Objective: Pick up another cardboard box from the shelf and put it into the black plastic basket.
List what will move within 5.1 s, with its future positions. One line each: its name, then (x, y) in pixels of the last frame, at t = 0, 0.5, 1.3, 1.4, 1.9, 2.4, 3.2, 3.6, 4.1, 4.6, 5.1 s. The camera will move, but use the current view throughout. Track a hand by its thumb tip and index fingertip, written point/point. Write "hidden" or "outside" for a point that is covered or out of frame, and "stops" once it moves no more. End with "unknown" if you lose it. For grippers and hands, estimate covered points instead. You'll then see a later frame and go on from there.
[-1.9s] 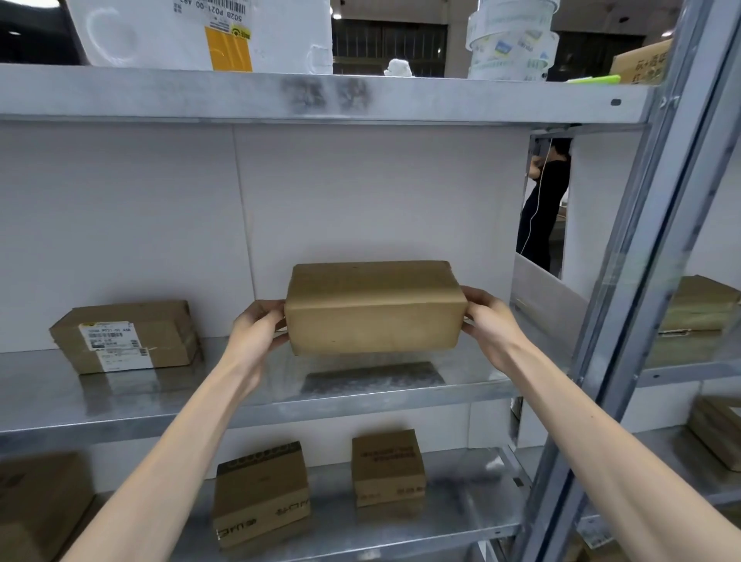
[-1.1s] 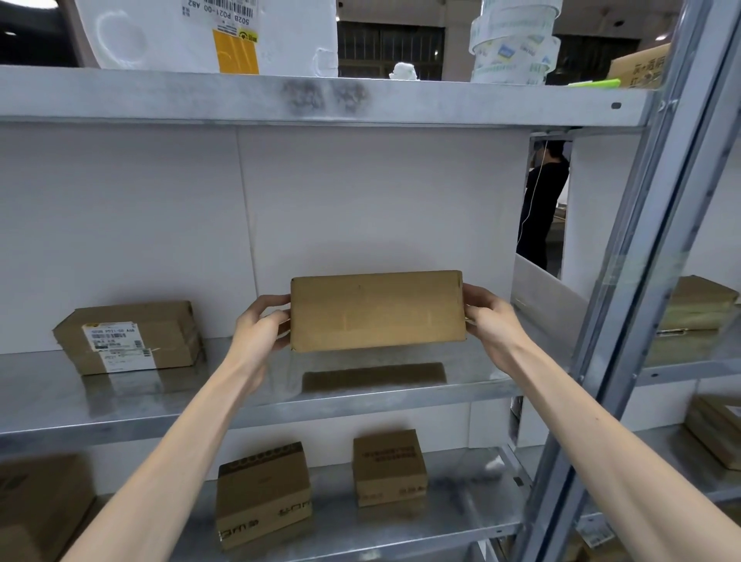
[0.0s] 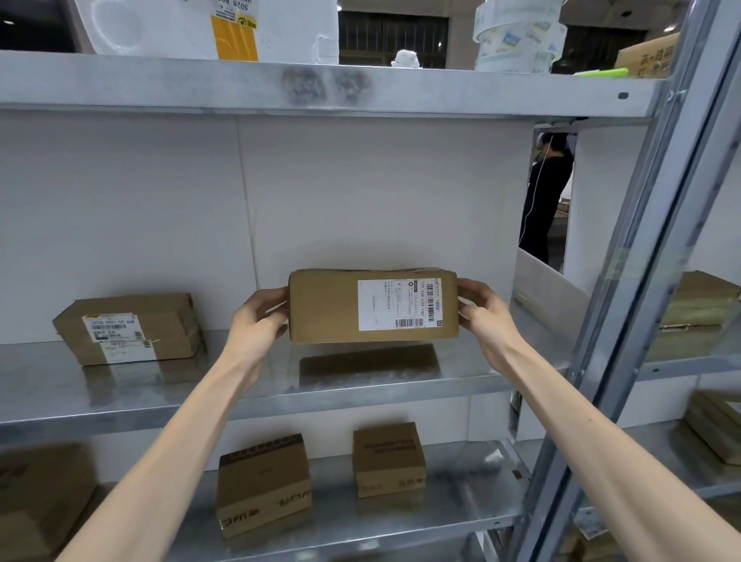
small cardboard box with red-printed tape: (389, 460) (389, 460) (389, 460) (389, 460) (389, 460) (388, 457) (388, 465) stops
left hand: (281, 317)/(291, 294) (296, 334)/(298, 317) (315, 474)/(315, 443) (326, 483)/(322, 447) (344, 483)/(337, 456) (349, 469)/(360, 457) (343, 475)/(350, 460) (343, 477)/(350, 467) (353, 483)/(353, 473) (351, 484)/(354, 474) (354, 486)/(356, 468)
right hand: (464, 312)/(452, 285) (465, 321)/(453, 295) (440, 443)/(437, 427) (429, 453)/(431, 431) (420, 455)/(424, 437) (427, 453)/(415, 453) (428, 459)/(417, 451) (430, 456)/(421, 453) (433, 466)/(423, 458) (434, 462)/(423, 451) (436, 461)/(426, 444)

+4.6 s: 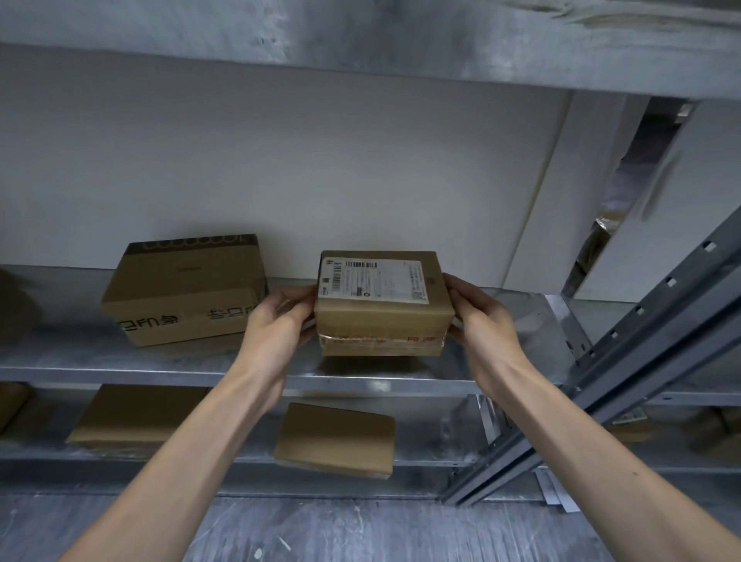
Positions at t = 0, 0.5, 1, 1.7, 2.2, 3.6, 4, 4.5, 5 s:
small cardboard box with red-printed tape: (382, 302) (382, 303) (389, 292) (425, 294) stops
cardboard box with black patterned stripe: (185, 289) (185, 289) (185, 289) (185, 289) (185, 289) (184, 285) (182, 283) (195, 293) (198, 279)
left hand: (312, 302)/(319, 289) (317, 306)/(323, 281) (324, 311)/(332, 289) (141, 271)/(146, 230) (76, 287)/(92, 262) (61, 289)/(78, 266) (42, 284)/(48, 263) (42, 292)/(64, 269) (41, 290)/(48, 275)
right hand: (453, 292)/(438, 276) (455, 294)/(445, 267) (462, 305)/(445, 283) (331, 234)/(332, 208) (266, 255)/(268, 249) (238, 293)/(224, 259) (239, 294)/(219, 274) (243, 296)/(222, 261) (234, 287)/(222, 258)

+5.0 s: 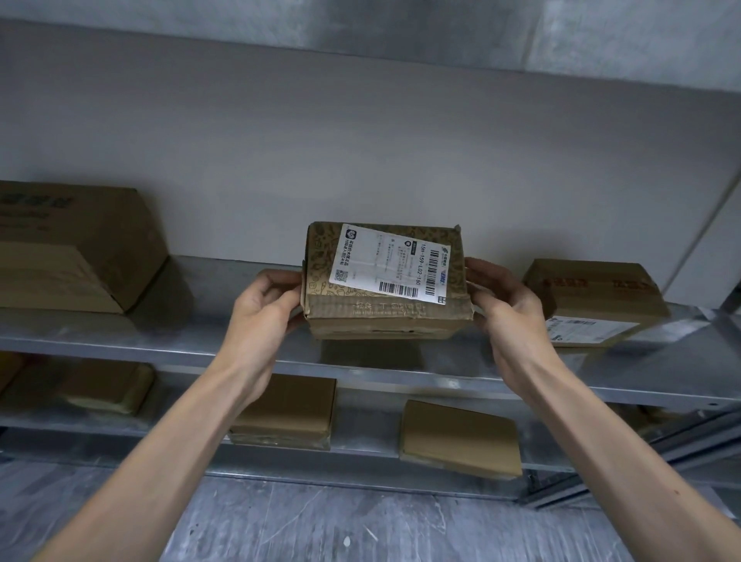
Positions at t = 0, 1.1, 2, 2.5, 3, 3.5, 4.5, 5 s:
cardboard box with black patterned stripe: (387, 279) (390, 279) (427, 293) stops
FuLuWa cardboard box with handwritten label: (74, 246) (74, 246) (74, 246) (74, 246) (74, 246) (65, 248) (53, 249) (46, 232)
left hand: (305, 287)/(308, 273) (320, 309)/(333, 279) (40, 236)/outside outside outside outside outside outside
right hand: (470, 292)/(463, 264) (473, 326)/(462, 296) (277, 219)/(309, 151) (40, 213)/(94, 151) (98, 201)/(129, 203) (121, 247)/(97, 249) (118, 238)/(94, 228) (104, 233)/(97, 220)

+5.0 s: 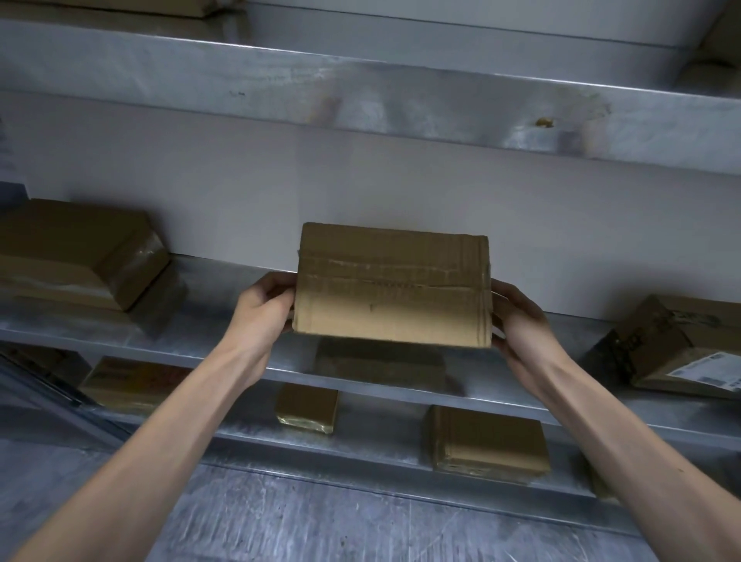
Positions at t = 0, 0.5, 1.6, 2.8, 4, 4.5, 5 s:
FuLuWa cardboard box with handwritten label: (393, 285) (388, 287) (380, 286) outside hidden hidden hidden
left hand: (296, 284)/(310, 276) (290, 289)/(307, 273) (287, 296)/(302, 272) outside unknown
right hand: (492, 297)/(474, 282) (486, 298)/(459, 278) (480, 311)/(458, 272) outside unknown

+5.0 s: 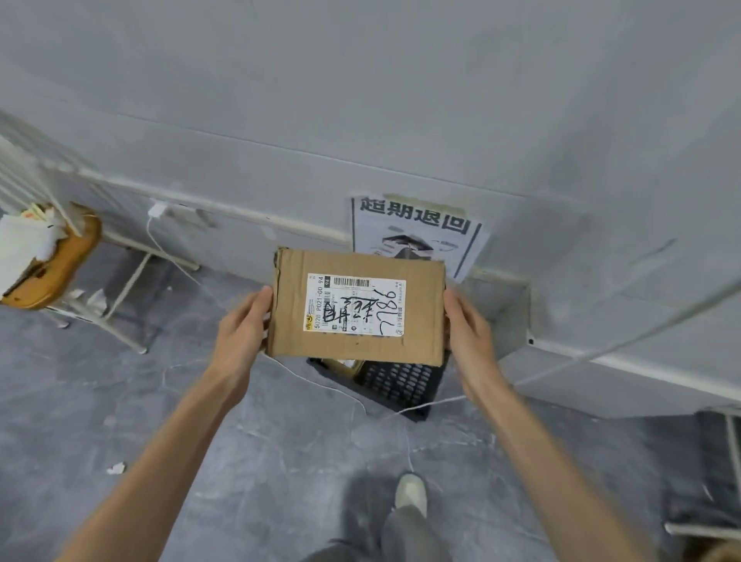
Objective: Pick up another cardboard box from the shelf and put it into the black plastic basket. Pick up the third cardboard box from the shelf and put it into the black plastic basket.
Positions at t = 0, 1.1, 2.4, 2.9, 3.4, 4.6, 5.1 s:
FuLuWa cardboard box with handwritten label: (357, 306) (383, 335) (386, 347) (389, 351) (379, 352) (383, 362) (383, 362)
left hand: (266, 287)/(284, 290) (351, 348)/(360, 346) (372, 375)/(375, 374) (373, 374)/(376, 375) (364, 368)/(366, 367) (344, 325)/(336, 311) (283, 258)/(253, 225)
right hand: (445, 292)/(430, 291) (418, 313)/(413, 320) (399, 328)/(402, 321) (398, 331)/(399, 320) (391, 334)/(390, 325) (374, 318)/(381, 300) (318, 250)/(332, 210)

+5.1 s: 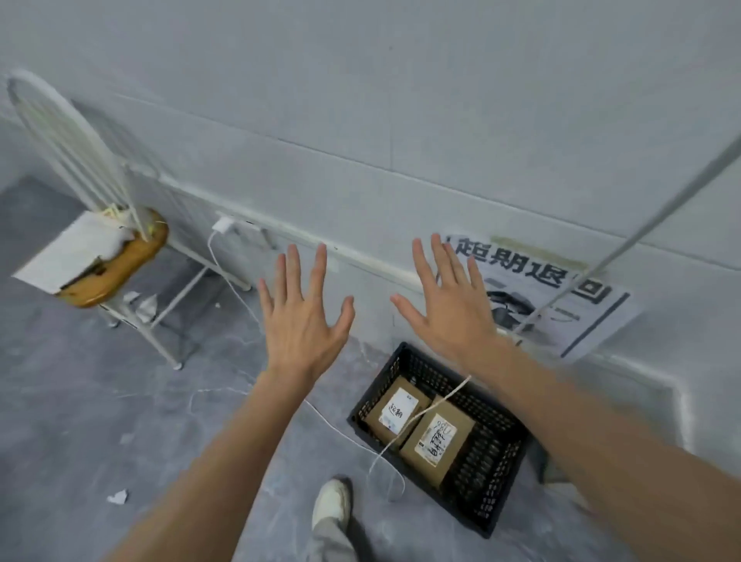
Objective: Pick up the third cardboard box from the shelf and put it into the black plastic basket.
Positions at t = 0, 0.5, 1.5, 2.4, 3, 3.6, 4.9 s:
left hand: (348, 295)/(317, 245) outside unknown
right hand: (397, 291)/(423, 239) outside unknown

